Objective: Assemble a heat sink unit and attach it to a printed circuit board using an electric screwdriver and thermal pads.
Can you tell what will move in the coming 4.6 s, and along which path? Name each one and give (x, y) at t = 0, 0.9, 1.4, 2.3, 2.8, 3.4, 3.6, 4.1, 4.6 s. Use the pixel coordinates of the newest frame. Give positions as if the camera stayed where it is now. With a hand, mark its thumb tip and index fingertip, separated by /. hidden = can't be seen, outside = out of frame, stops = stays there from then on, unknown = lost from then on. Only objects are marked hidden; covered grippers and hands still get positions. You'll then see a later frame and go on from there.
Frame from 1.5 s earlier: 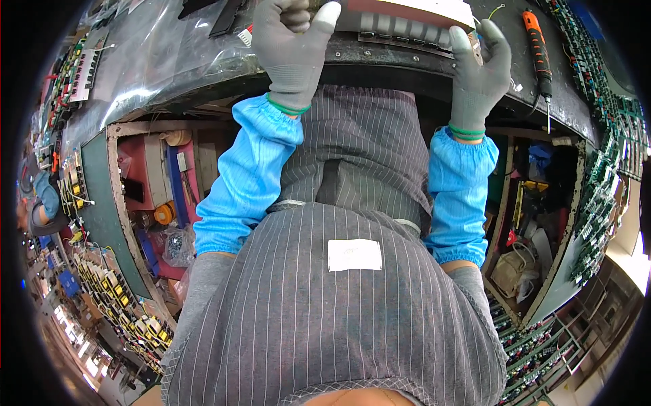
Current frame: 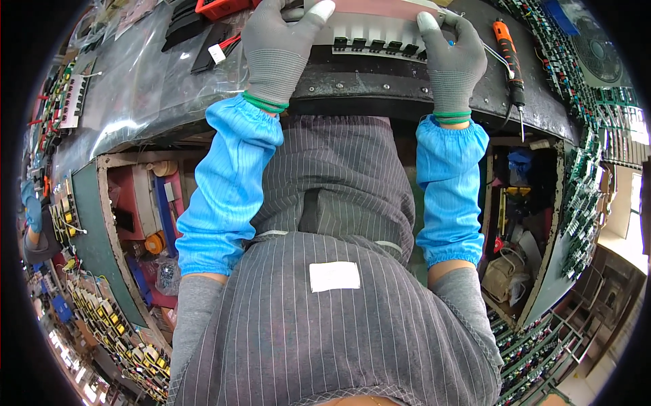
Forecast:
aluminium heat sink assembly with wires: (374, 22) (372, 38) (378, 47) stops
yellow insulating sheet: hidden outside outside outside (377, 15) stops
left hand: (330, 1)/outside (326, 60)/(310, 34) (331, 72)/(312, 40) (327, 72)/(312, 41) (310, 40)/(306, 16) (315, 30)/(318, 9) outside outside outside
right hand: (421, 16)/(437, 18) (418, 79)/(409, 77) (394, 1)/outside (384, 4)/outside (412, 63)/outside (448, 45)/(447, 22) (474, 50)/(472, 28) (478, 58)/(476, 39) (479, 55)/(475, 35)

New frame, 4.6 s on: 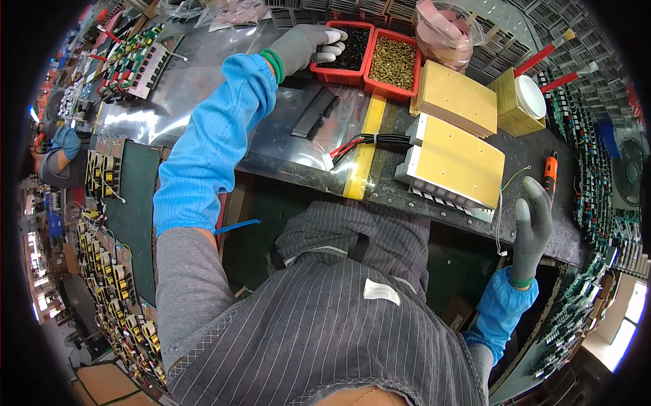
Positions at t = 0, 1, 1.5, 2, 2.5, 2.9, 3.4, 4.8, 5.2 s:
left hand: (337, 34)/(343, 35) (338, 37)/(344, 37) (361, 47)/(372, 44) (464, 121)/(471, 120) (440, 99)/(451, 104) (432, 99)/(444, 107) (437, 107)/(449, 109) (420, 105)/(426, 96) (436, 107)/(439, 99)
right hand: (521, 203)/(526, 184) (525, 206)/(529, 188) (517, 190)/(521, 167) (477, 141)/(480, 126) (488, 148)/(486, 140) (490, 149)/(484, 139) (487, 150)/(482, 140) (455, 131)/(455, 126) (456, 129)/(454, 115)

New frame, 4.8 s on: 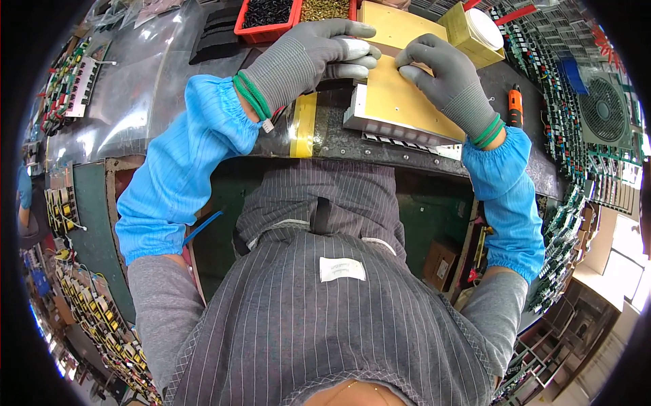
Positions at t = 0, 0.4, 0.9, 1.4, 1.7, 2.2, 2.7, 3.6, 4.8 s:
small black screw: hidden hidden hidden hidden hidden (391, 60) (441, 117) (435, 121) (435, 121)
left hand: (359, 44)/(366, 36) (378, 43)/(381, 37) (399, 53)/(394, 46) (340, 31)/(362, 31) (343, 33)/(368, 37) (385, 46)/(401, 46) (367, 85)/(382, 73) (362, 95)/(371, 84) (303, 54)/(318, 42)
right hand: (404, 69)/(404, 63) (405, 63)/(400, 49) (410, 71)/(409, 58) (407, 111)/(404, 102) (407, 110)/(405, 103) (414, 92)/(416, 71) (451, 119)/(450, 112) (439, 132)/(441, 110) (542, 296)/(540, 297)

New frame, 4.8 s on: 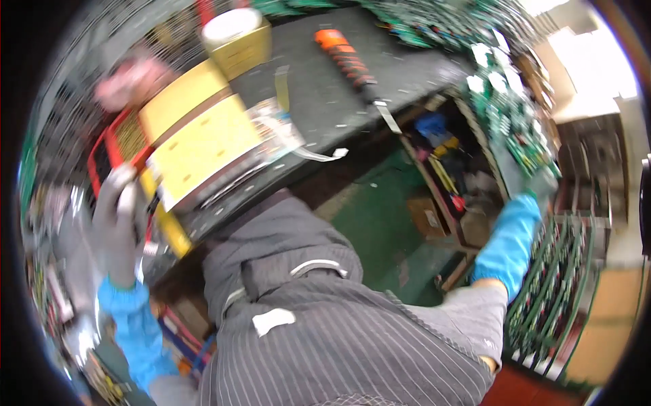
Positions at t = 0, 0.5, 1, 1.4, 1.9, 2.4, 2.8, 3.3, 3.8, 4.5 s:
green circuit board with red capacitors: (524, 142) (425, 34) (274, 90) (276, 93) (276, 102) (267, 114) (240, 118) (244, 112) (245, 114) (238, 127)
left hand: (125, 194)/(127, 177) (137, 180)/(137, 160) (133, 202)/(131, 180) (135, 195)/(134, 173) (139, 191)/(137, 170) (155, 168)/(142, 137) (205, 225)/(158, 137) (207, 204)/(159, 133) (206, 199)/(159, 133) (204, 207)/(164, 134)
right hand: (541, 172)/(541, 174) (464, 84)/(468, 59) (329, 91)/(316, 74) (329, 86)/(314, 70) (329, 98)/(320, 74) (318, 82)/(306, 79) (323, 88)/(313, 77) (325, 74)/(315, 76) (326, 67)/(314, 72) (315, 93)/(299, 82)

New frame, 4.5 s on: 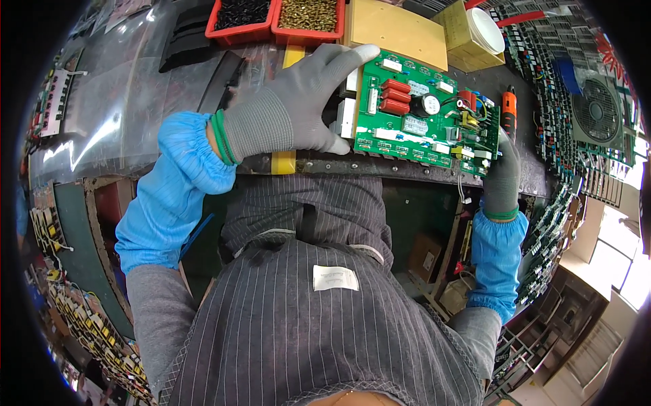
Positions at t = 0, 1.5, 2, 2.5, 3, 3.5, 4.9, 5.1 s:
green circuit board with red capacitors: (427, 112) (418, 115) (421, 117) (418, 116) (425, 117) (417, 119) (406, 108) (406, 108)
left hand: (337, 145)/(372, 49) (330, 157)/(370, 55) (369, 158)/(402, 61) (366, 162)/(398, 60) (374, 158)/(409, 60) (374, 163)/(403, 61) (242, 99)/(257, 95) (260, 85)/(278, 80)
right hand: (484, 140)/(481, 121) (413, 155)/(412, 78) (461, 175)/(482, 84) (456, 177)/(475, 88) (460, 180)/(478, 89) (434, 170)/(444, 80) (370, 129)/(363, 77) (401, 138)/(393, 71)

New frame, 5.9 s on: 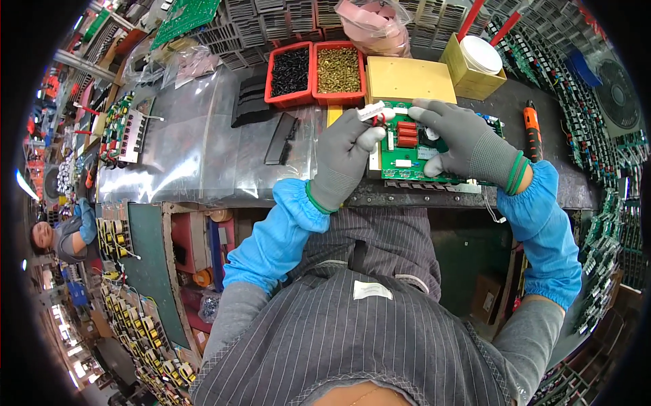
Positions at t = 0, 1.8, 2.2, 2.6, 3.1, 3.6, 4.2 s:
left hand: (386, 130)/(389, 117) (386, 121)/(371, 117) (378, 149)/(371, 127) (376, 131)/(375, 113) (375, 130)/(370, 120) (384, 127)/(373, 122) (295, 141)/(272, 117)
right hand: (428, 178)/(414, 110) (429, 155)/(414, 104) (384, 144)/(370, 117) (381, 121)/(371, 114) (385, 125)/(377, 117) (388, 125)/(384, 119) (389, 128)/(387, 119)

